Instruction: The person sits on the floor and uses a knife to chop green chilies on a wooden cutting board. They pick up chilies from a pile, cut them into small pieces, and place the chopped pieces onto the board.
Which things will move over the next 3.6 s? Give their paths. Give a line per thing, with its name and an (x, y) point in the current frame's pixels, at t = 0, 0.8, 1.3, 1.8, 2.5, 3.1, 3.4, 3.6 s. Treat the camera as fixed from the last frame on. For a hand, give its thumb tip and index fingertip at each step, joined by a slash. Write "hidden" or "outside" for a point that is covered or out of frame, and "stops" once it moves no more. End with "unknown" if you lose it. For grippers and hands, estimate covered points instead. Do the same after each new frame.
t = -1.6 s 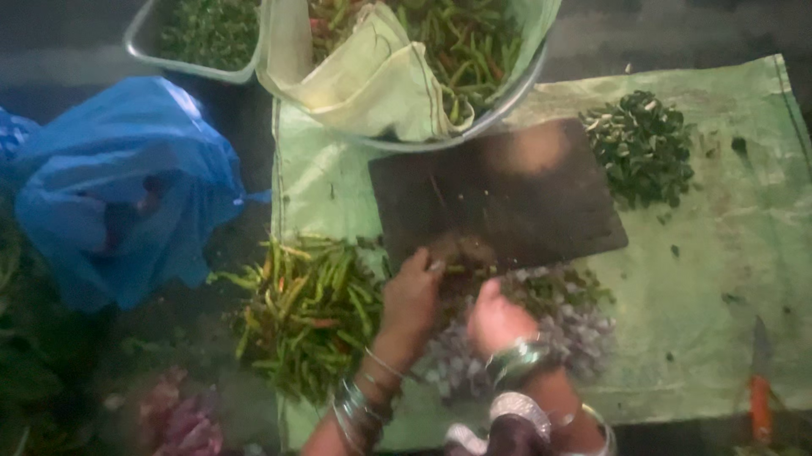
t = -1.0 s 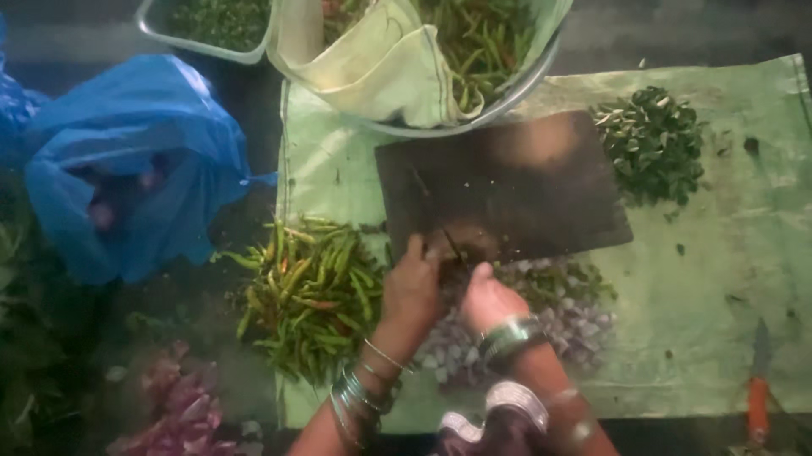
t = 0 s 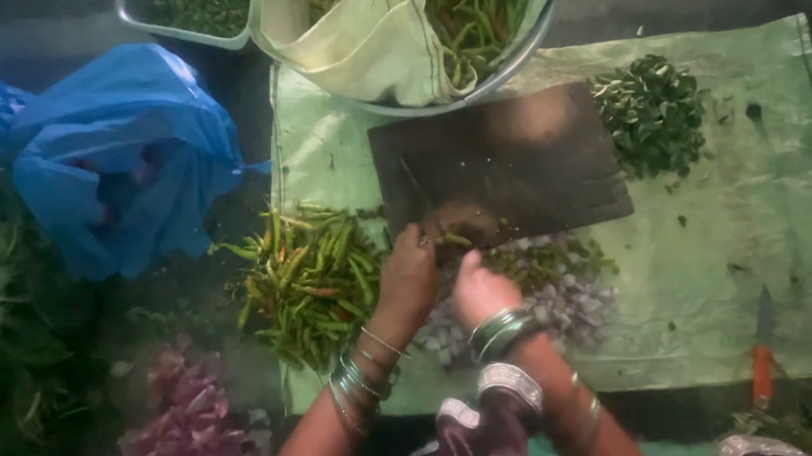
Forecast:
dark-bladed chopping knife: (430, 213) (458, 211) (444, 211) (469, 212) (447, 212) (439, 209) stops
green chili: (454, 239) (478, 236) (478, 236) hidden hidden hidden hidden hidden
left hand: (428, 248)/(428, 247) (315, 231)/(319, 234) (350, 252)/(345, 243) (417, 270)/(430, 243) (421, 261)/(423, 263) (434, 274)/(436, 258) (440, 272)/(437, 261) (438, 268)/(436, 257)
right hand: (468, 286)/(482, 262) (479, 268)/(484, 261) (471, 284)/(484, 261) (500, 293)/(520, 271) (486, 284)/(494, 258) (466, 273)/(481, 254) (475, 274)/(491, 263) (467, 271)/(480, 267)

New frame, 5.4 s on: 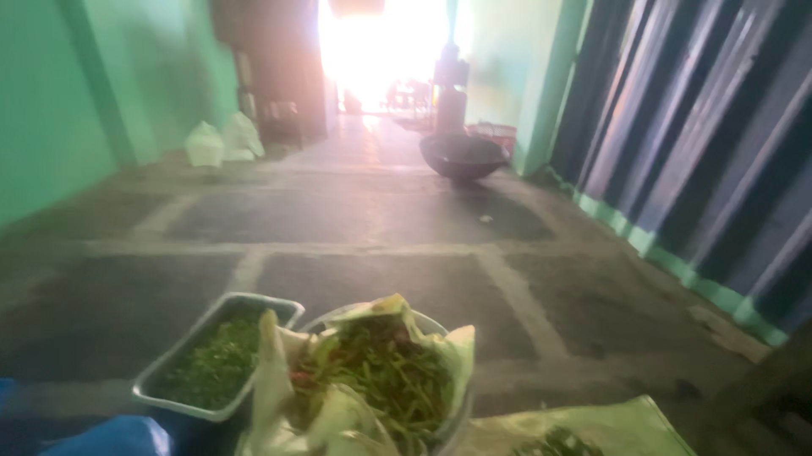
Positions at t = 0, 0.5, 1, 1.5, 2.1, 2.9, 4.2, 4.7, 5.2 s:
metal basin with a sack of green chilies: (370, 386) (294, 446) outside outside outside stops
left hand: (322, 398)/(300, 386) (303, 349)/(284, 341) (185, 330)/(190, 321) outside outside outside outside outside outside

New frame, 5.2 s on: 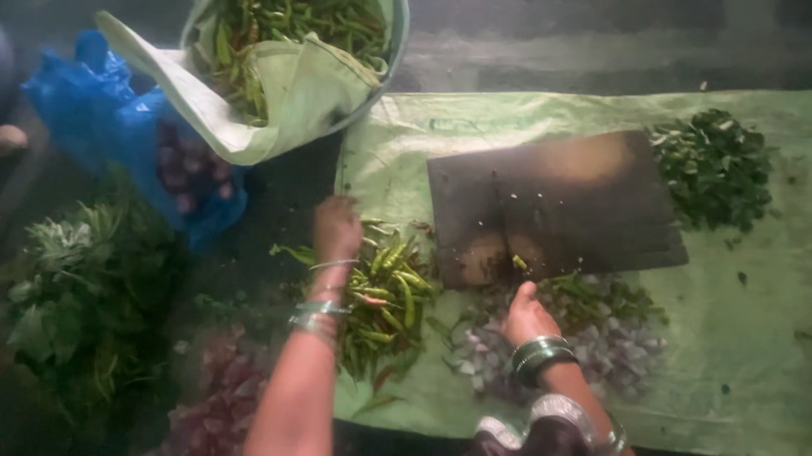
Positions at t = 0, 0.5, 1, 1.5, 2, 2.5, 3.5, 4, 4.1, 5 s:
dark-bladed chopping knife: (507, 237) (507, 245) (529, 225) (509, 224) (502, 228) (497, 223) (493, 233) (557, 231) (538, 226) (493, 216)
green chili: hidden hidden (499, 250) (500, 260) (499, 263) (497, 260) (514, 265) hidden hidden hidden
green chili: hidden hidden hidden hidden hidden hidden hidden (390, 209) (452, 212) (488, 264)
left hand: (356, 212)/(355, 198) (404, 182)/(403, 180) (482, 248)/(482, 248) (486, 254)/(488, 253) (488, 255)/(486, 256) (482, 258)/(485, 256) (364, 223)/(361, 220) (389, 227)/(385, 225) (428, 233)/(430, 224) (472, 261)/(480, 258)
right hand: (513, 315)/(533, 288) (522, 335)/(539, 307) (512, 296)/(545, 287) (508, 303)/(537, 273) (502, 305)/(532, 280) (509, 299)/(536, 271) (505, 313)/(527, 287) (533, 301)/(561, 293) (529, 302)/(554, 290) (505, 296)/(533, 269)

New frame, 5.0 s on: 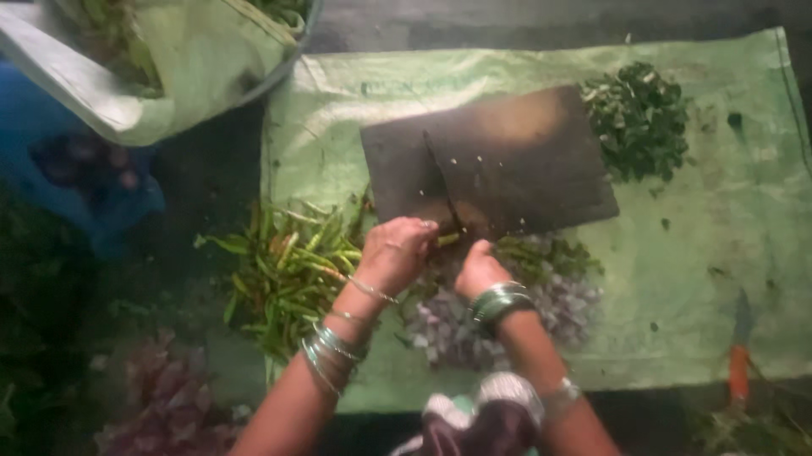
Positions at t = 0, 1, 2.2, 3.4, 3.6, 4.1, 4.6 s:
dark-bladed chopping knife: (445, 190) (432, 198) (437, 192) (465, 203) (463, 199) (451, 185) (448, 200)
green chili: (444, 239) (444, 240) (459, 225) hidden hidden hidden hidden
green chili: hidden hidden hidden (470, 244) (472, 241) (457, 232) (458, 235)
left hand: (428, 241)/(435, 238) (426, 248)/(427, 243) (324, 202)/(309, 181) (434, 256)/(444, 247) (441, 245)/(447, 244) (442, 253)/(447, 245) (442, 254)/(446, 241)
right hand: (464, 272)/(490, 240) (454, 269)/(478, 243) (455, 276)/(477, 252) (479, 274)/(506, 248) (472, 274)/(498, 257) (468, 274)/(497, 236) (460, 276)/(484, 248)

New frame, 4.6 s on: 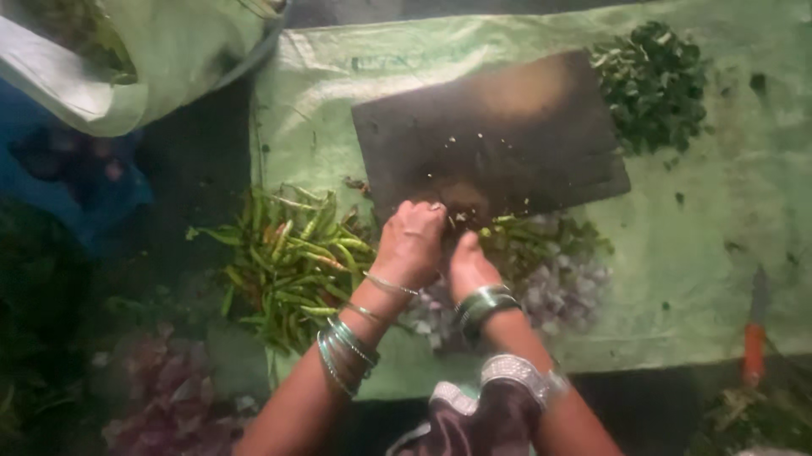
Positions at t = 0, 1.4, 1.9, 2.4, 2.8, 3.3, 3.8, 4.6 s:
dark-bladed chopping knife: (440, 184) (424, 188) (481, 184) (440, 192) (429, 183) (422, 183) (405, 180) (425, 204)
green chili: hidden hidden (427, 218) (436, 234) (429, 226) (427, 232) (442, 236) hidden
left hand: (434, 243)/(437, 229) (314, 230)/(307, 214) (395, 234)/(409, 220) (403, 231)/(408, 233) (403, 236)/(408, 237) (407, 243)/(410, 244) (423, 246)/(416, 245) (344, 251)/(349, 240)
right hand: (455, 264)/(480, 235) (443, 278)/(463, 252) (485, 264)/(517, 249) (454, 271)/(486, 239) (448, 268)/(473, 235) (453, 268)/(477, 241) (433, 253)/(450, 234) (447, 290)/(465, 262)

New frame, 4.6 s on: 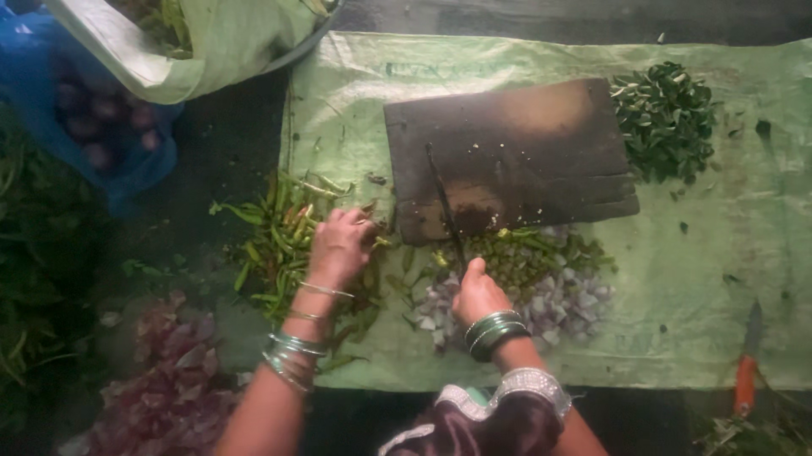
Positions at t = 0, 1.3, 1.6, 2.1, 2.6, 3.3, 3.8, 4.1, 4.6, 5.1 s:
dark-bladed chopping knife: (447, 209) (467, 188) (460, 187) (453, 174) (444, 186) (437, 197) (439, 191) (475, 191) (461, 189) (447, 183)
green chili: (379, 241) (471, 226) (464, 228) (455, 221) (466, 219) (464, 222) hidden hidden hidden hidden
green chili: hidden hidden hidden hidden hidden hidden (345, 203) (401, 198) (454, 232) (453, 229)
left hand: (369, 244)/(374, 234) (445, 226)/(451, 225) (445, 224)/(450, 224) (445, 233)/(447, 231) (450, 231)/(448, 234) (387, 225)/(385, 220) (347, 214)/(342, 204) (373, 211)/(379, 202) (436, 233)/(440, 238) (438, 244)/(438, 241)
right hand: (460, 292)/(480, 267) (471, 267)/(499, 247) (466, 270)/(497, 242) (467, 256)/(491, 238) (452, 268)/(475, 241) (461, 263)/(472, 242) (455, 276)/(471, 251) (481, 276)/(499, 259) (479, 269)/(500, 246) (473, 268)/(496, 244)

